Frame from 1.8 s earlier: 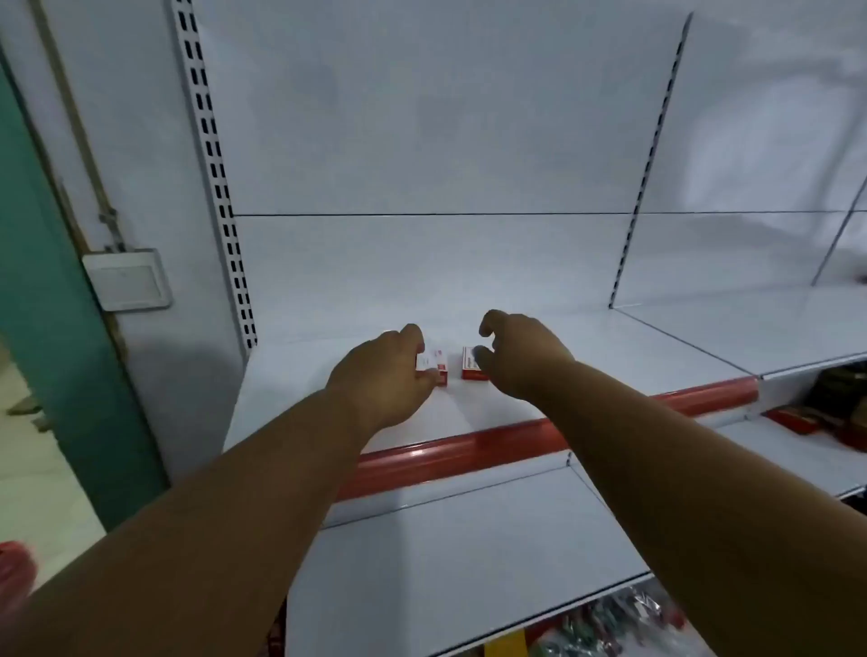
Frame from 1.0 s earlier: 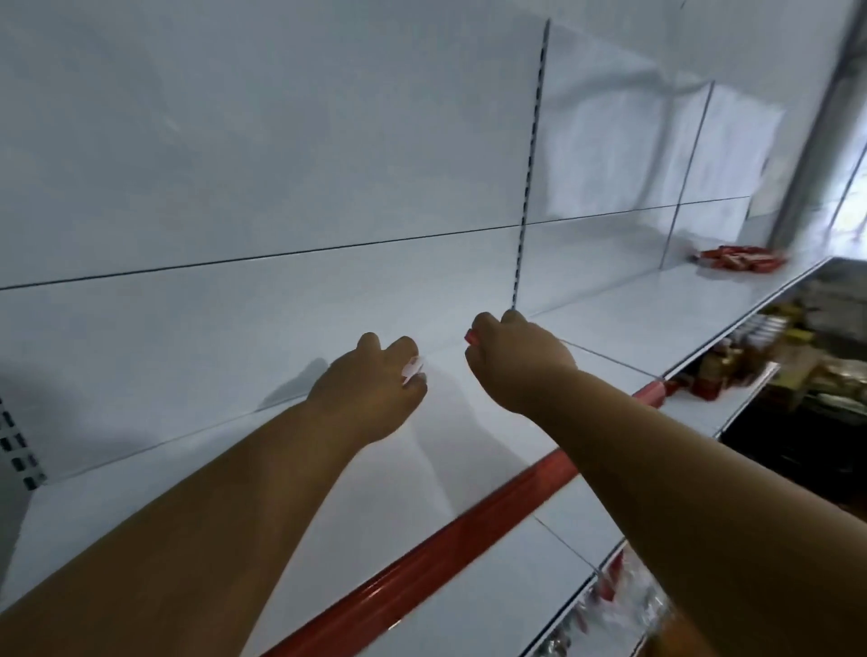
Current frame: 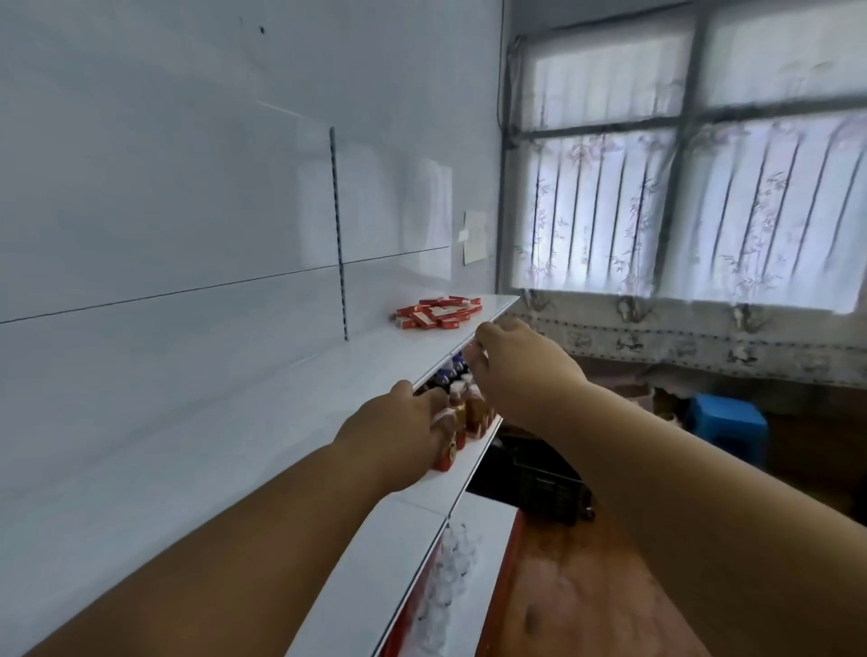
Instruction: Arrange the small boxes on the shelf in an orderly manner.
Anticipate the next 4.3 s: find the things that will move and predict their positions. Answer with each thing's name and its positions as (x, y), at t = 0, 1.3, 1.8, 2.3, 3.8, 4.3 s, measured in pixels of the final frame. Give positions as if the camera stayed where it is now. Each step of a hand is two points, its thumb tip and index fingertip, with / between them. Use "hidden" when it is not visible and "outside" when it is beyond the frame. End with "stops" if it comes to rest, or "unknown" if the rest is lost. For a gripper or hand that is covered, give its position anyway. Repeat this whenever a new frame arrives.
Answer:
small red and white box: hidden (467, 289) (448, 293) hidden hidden hidden
flat red-bordered staple box: hidden hidden hidden (486, 279) (476, 261) (457, 284)
left hand: (457, 405)/(452, 388) (473, 283)/(463, 282) (457, 291)/(439, 287) (457, 295)/(450, 297) (444, 283)/(436, 270) (433, 309)/(422, 299)
right hand: (468, 342)/(476, 338) (479, 271)/(476, 275) (449, 291)/(443, 293) (457, 291)/(454, 292) (444, 269)/(445, 270) (430, 292)/(429, 292)

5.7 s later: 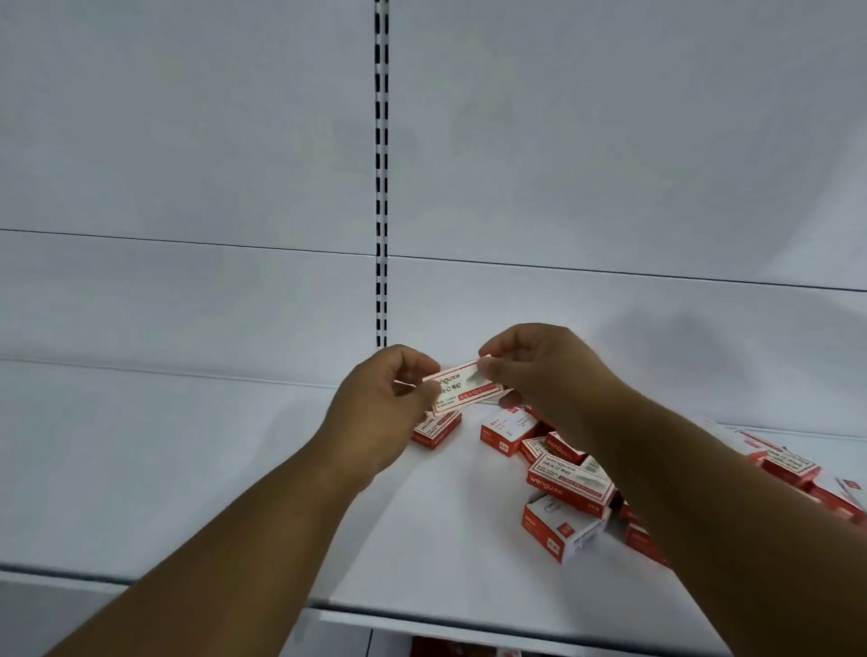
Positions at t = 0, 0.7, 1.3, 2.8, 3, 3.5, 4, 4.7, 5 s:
flat red-bordered staple box: (463, 386) (440, 421) (432, 417) stops
white box with red ends: (509, 428) (509, 428) hidden (501, 432) (507, 426) (526, 418) (513, 376) (507, 335) (532, 338)
white box with red ends: hidden hidden (563, 413) hidden hidden (552, 406) (543, 406) (596, 339) (610, 353)
left hand: (430, 382)/(434, 374) (426, 424)/(428, 417) (559, 469)/(564, 434) (484, 431)/(479, 413) (500, 421)/(491, 400) (541, 425)/(535, 387) (518, 395)/(499, 348) (522, 349)/(488, 314) (555, 352)/(526, 306)
right hand: (474, 368)/(477, 368) (492, 404)/(488, 409) (573, 502)/(572, 470) (491, 446)/(499, 406) (510, 443)/(507, 405) (569, 413)/(563, 390) (534, 413)/(550, 394) (611, 322)/(563, 336) (633, 342)/(594, 348)

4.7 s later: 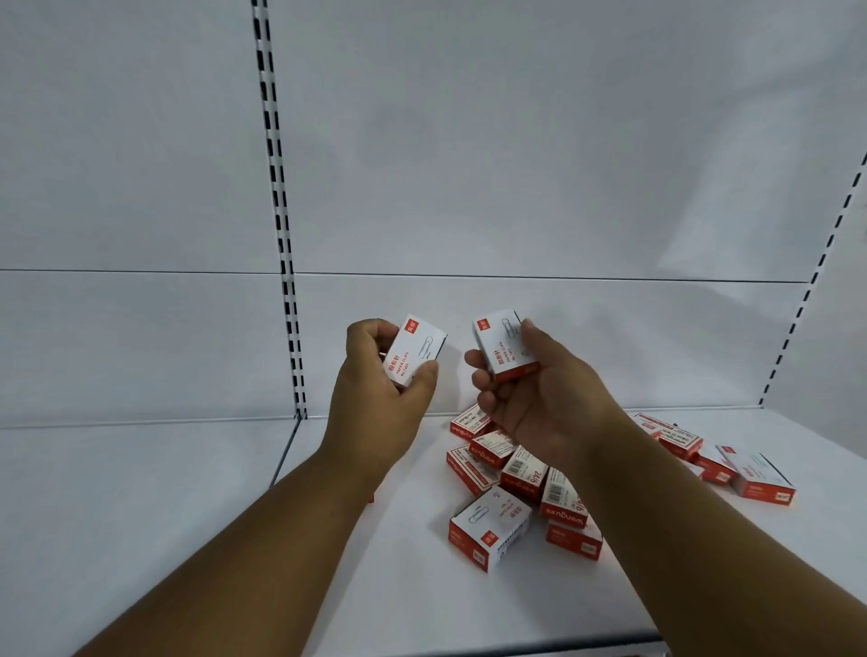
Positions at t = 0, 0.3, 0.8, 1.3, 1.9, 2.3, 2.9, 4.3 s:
white box with red ends: (413, 351) (435, 352) (611, 366) (746, 420) (747, 428) stops
white box with red ends: (505, 344) (518, 357) (741, 391) (818, 451) (838, 460) (852, 467) stops
white box with red ends: hidden hidden hidden hidden hidden (626, 428) (556, 379) (612, 377)
flat red-bordered staple box: hidden hidden hidden hidden hidden (670, 427) (670, 361) hidden
left hand: (436, 361)/(399, 328) (466, 361)/(435, 317) (651, 397)/(623, 334) (775, 435)/(745, 402) (695, 436)/(660, 416) (663, 446)/(650, 409) (547, 334)/(558, 368) (657, 409)/(635, 360)
right hand: (518, 326)/(476, 344) (538, 344)/(506, 353) (760, 368)/(734, 379) (832, 436)/(837, 451) (752, 414)/(743, 423) (672, 437)/(672, 426) (684, 352)/(648, 357) (700, 394)/(688, 372)

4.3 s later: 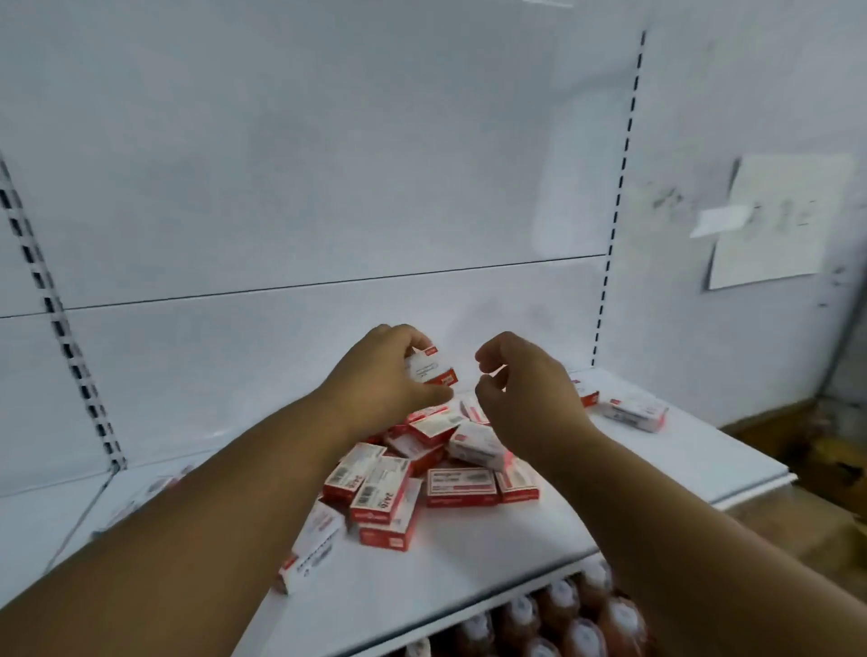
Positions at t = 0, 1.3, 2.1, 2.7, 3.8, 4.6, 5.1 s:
white box with red ends: (431, 367) (623, 426) stops
flat red-bordered staple box: hidden (413, 406) (437, 395) (285, 422) (191, 480) stops
flat red-bordered staple box: (381, 488) (381, 488) (376, 464) (186, 424) hidden hidden hidden
white box with red ends: (310, 546) (310, 546) (310, 546) (310, 546) (321, 533) (428, 369) (600, 378)
white box with red ends: (392, 522) (392, 522) (392, 522) (392, 522) (400, 520) (526, 344) (641, 407)
left hand: (465, 392)/(447, 349) (387, 427)/(395, 415) (378, 470)/(370, 440) (157, 412)/(154, 413) (333, 533)/(319, 496) (456, 377)/(438, 325) (605, 375)/(586, 346)
right hand: (496, 371)/(485, 353) (434, 396)/(423, 387) (445, 370)/(417, 385) (278, 403)/(292, 395) (372, 505)/(376, 478) (514, 351)/(523, 314) (641, 425)/(630, 380)

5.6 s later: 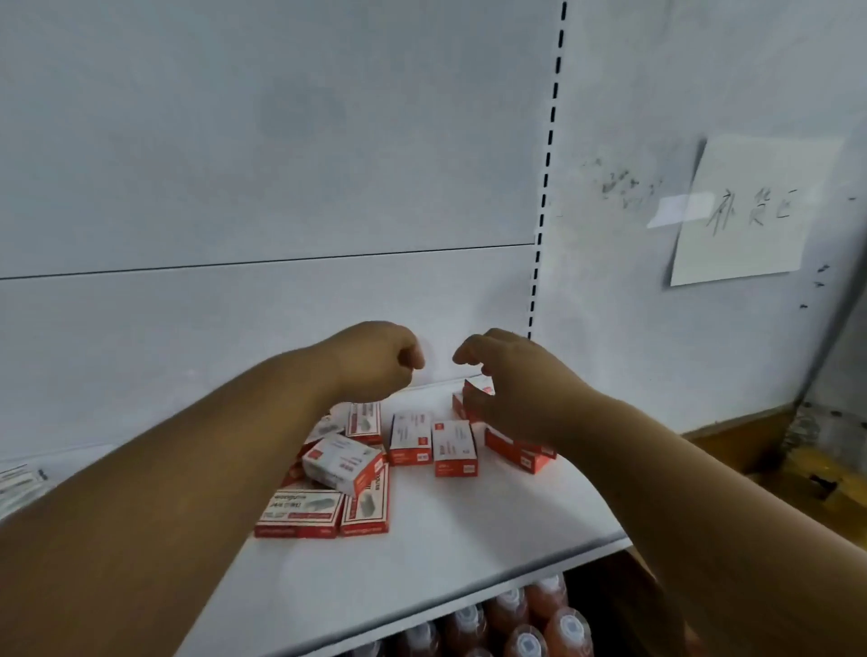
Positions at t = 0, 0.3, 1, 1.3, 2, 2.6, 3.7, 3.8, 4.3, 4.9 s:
white box with red ends: (343, 463) (343, 463) (366, 399) (348, 370) (130, 391) (447, 369) hidden hidden hidden hidden
flat red-bordered staple box: (307, 435) (307, 435) (316, 430) (251, 378) (10, 506) outside outside outside hidden hidden
flat red-bordered staple box: (364, 420) (364, 420) (364, 420) (364, 420) hidden hidden (365, 418) (355, 407) (209, 379) (248, 414)
white box with red ends: (410, 438) (410, 438) (410, 438) (410, 438) (410, 438) (410, 438) (395, 435) (391, 421) (251, 346) (436, 388)
left hand: (402, 373)/(419, 364) (297, 409)/(314, 397) (303, 436)/(300, 419) (207, 350)/(218, 403) outside (332, 430)/(323, 430) (378, 445)/(381, 377) (369, 434)/(363, 359) (197, 354)/(202, 349) (244, 384)/(257, 376)
right hand: (454, 387)/(443, 352) (352, 406)/(350, 370) (340, 373)/(352, 386) (329, 345)/(327, 363) (62, 398)/(115, 367) (428, 385)/(441, 366) (394, 458)/(391, 401) (380, 437)/(391, 379) (247, 344)/(288, 335) (438, 388)/(472, 380)

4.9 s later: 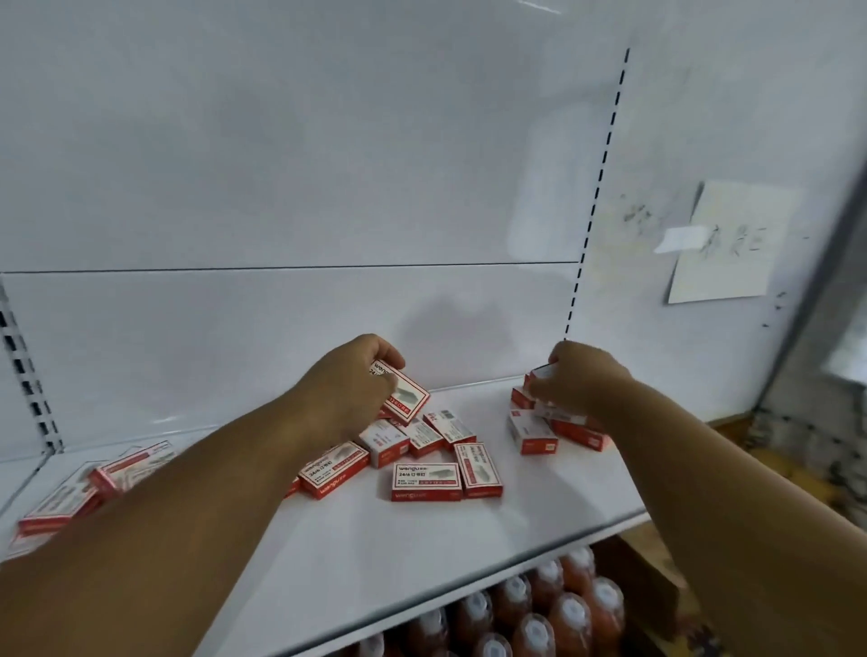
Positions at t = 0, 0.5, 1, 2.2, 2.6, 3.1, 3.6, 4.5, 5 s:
flat red-bordered staple box: (401, 393) (355, 398) (172, 454) (155, 458) hidden hidden hidden hidden hidden
white box with red ends: (543, 377) (566, 389) hidden hidden hidden hidden hidden hidden hidden
flat red-bordered staple box: hidden hidden (290, 449) (173, 375) (137, 443) hidden hidden hidden hidden
flat red-bordered staple box: (333, 467) (333, 467) (333, 467) (303, 362) (179, 362) (146, 423) hidden hidden hidden
white box with red ends: hidden hidden hidden hidden hidden hidden (289, 421) (340, 342) (332, 320)
flat red-bordered staple box: hidden hidden hidden hidden hidden (276, 413) (276, 413) (382, 342) (386, 321)
left hand: (394, 368)/(405, 362) (338, 385)/(342, 378) (167, 426)/(158, 435) (133, 359)/(168, 373) (130, 444)/(119, 425) (119, 439)/(63, 421) (254, 394)/(253, 381) (361, 373)/(330, 297) (365, 348)/(314, 279)
right hand: (529, 379)/(552, 375) (398, 374)/(417, 346) (286, 409)/(294, 392) (307, 356)/(262, 380) (171, 370)/(189, 362) (137, 421)/(159, 392) (345, 377)/(338, 369) (412, 338)/(409, 324) (409, 325)/(396, 318)

